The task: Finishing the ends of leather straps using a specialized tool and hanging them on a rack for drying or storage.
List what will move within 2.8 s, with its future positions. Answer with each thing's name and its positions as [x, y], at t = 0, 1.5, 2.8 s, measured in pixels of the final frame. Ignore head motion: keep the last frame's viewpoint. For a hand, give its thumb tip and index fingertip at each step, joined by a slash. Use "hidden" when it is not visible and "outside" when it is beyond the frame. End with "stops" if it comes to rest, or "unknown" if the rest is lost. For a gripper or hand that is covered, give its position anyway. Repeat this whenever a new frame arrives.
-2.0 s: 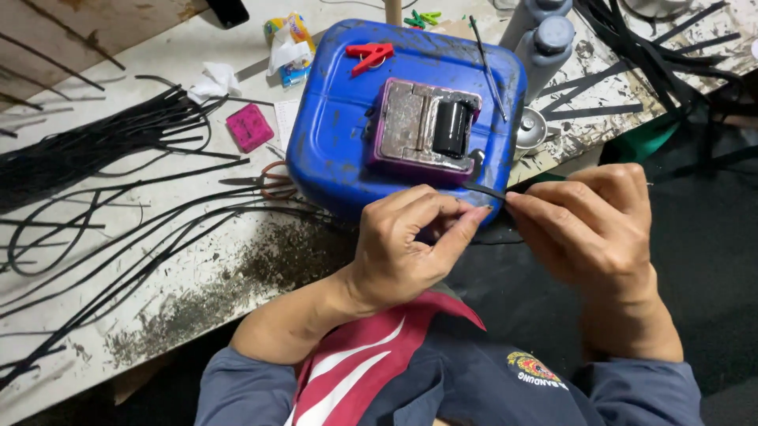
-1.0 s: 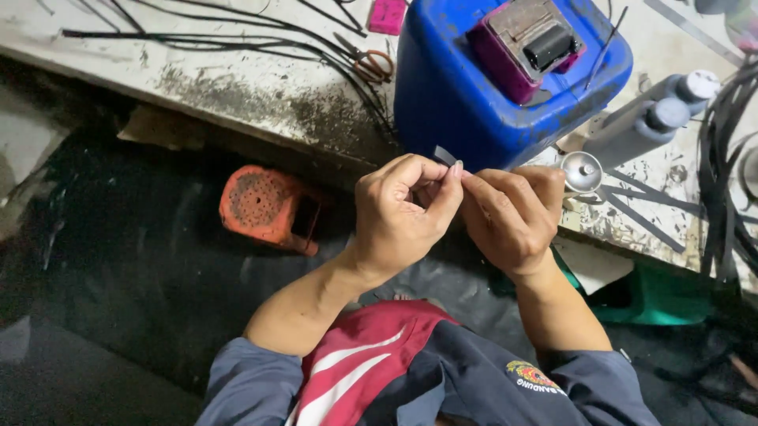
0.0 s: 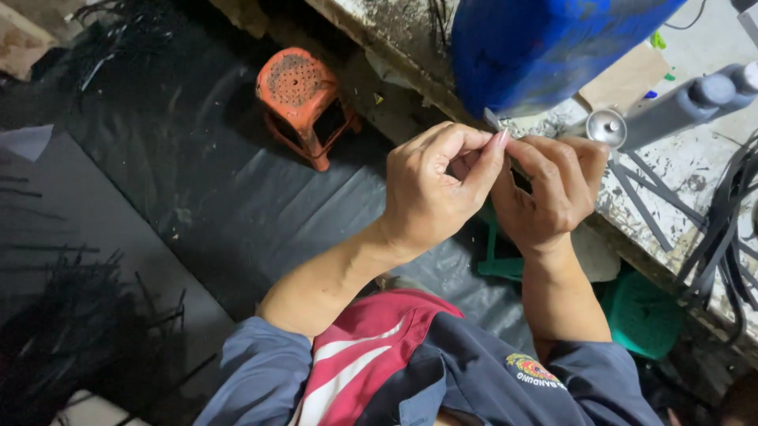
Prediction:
black leather strap: [494, 121] outside outside
left hand: [503, 135]/[490, 145] outside outside
right hand: [504, 135]/[505, 145] outside outside

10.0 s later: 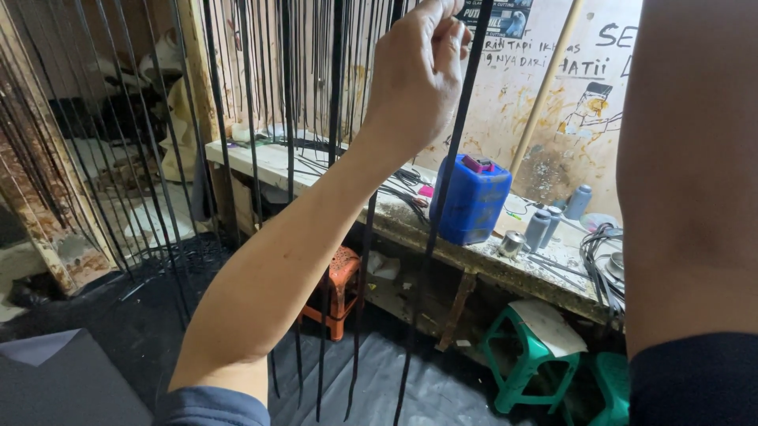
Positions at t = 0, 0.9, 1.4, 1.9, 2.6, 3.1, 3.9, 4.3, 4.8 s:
black leather strap: [450, 172] [380, 316] hidden hidden hidden hidden hidden hidden hidden
left hand: [457, 27]/[465, 42] [465, 184]/[474, 151] [504, 345]/[501, 328] [568, 312]/[560, 308] [493, 250]/[494, 252] [436, 228]/[438, 228] [404, 210]/[405, 218] [397, 201]/[397, 207] [408, 175]/[410, 172]

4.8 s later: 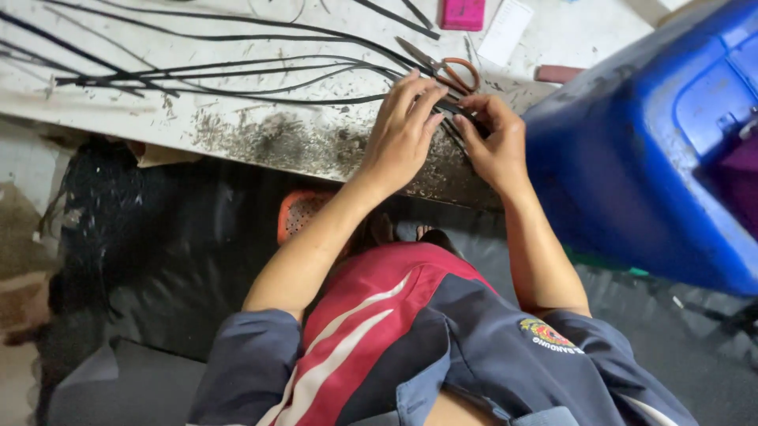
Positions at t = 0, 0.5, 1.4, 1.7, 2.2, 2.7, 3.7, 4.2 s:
black leather strap: [320, 102] [382, 84] [500, 127] [544, 86] [547, 67] [538, 62] [502, 22] [481, 27]
left hand: [439, 115]/[444, 95] [468, 124]/[470, 122] [495, 109]/[501, 104] [536, 77]/[541, 75] [528, 59]/[530, 79] [522, 66]/[530, 69] [533, 25]/[532, 15] [519, 33]/[526, 26]
right hand: [459, 116]/[464, 105] [497, 148]/[512, 134] [525, 141]/[537, 133] [589, 99]/[571, 81] [581, 77]/[563, 62] [580, 60]/[564, 48] [555, 113]/[558, 96] [562, 119]/[557, 105]

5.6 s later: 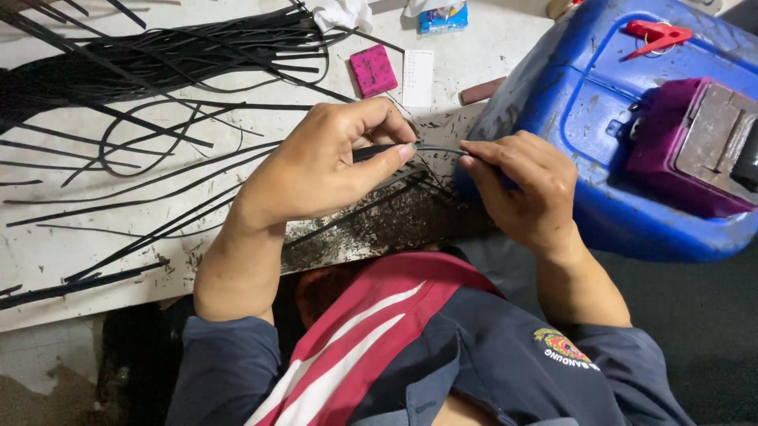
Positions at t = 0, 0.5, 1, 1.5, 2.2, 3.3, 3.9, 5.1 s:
black leather strap: [409, 148] [428, 143] [484, 138] [624, 131] [701, 131] [733, 148] [736, 149] [736, 155]
left hand: [411, 153]/[413, 149] [424, 145]/[423, 147] [469, 135]/[476, 135] [598, 126]/[605, 123] [667, 120]/[676, 116] [706, 137]/[699, 133] [713, 146]/[713, 145] [708, 144]/[703, 144]
right hand: [465, 155]/[464, 146] [479, 153]/[479, 148] [505, 138]/[507, 141] [689, 141]/[659, 127] [749, 142]/[736, 138] outside outside/[751, 160] outside

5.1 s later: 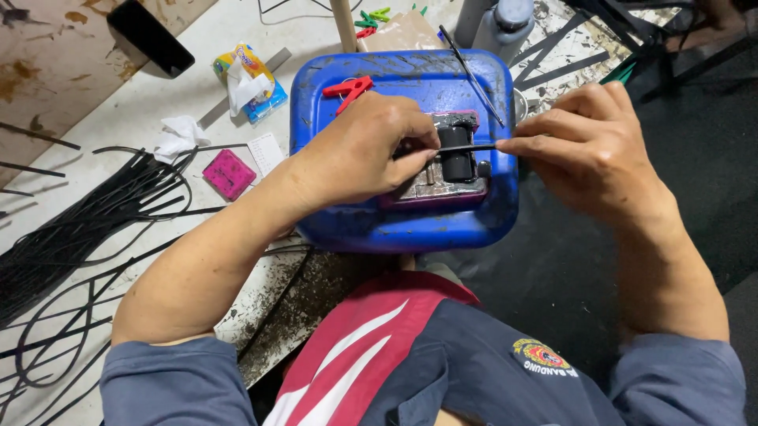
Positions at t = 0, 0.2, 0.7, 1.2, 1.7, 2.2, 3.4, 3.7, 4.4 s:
black leather strap: [464, 148] [457, 147] [464, 146] [460, 148] [463, 148] [461, 147] [461, 147] [442, 145] [453, 148]
right hand: [512, 145]/[495, 145] [493, 151]/[482, 148] [508, 145]/[494, 144] [501, 150]/[486, 148] [509, 149]/[491, 146] [502, 145]/[484, 145] [503, 143]/[492, 141] [470, 147]/[452, 144] [491, 147]/[472, 145]

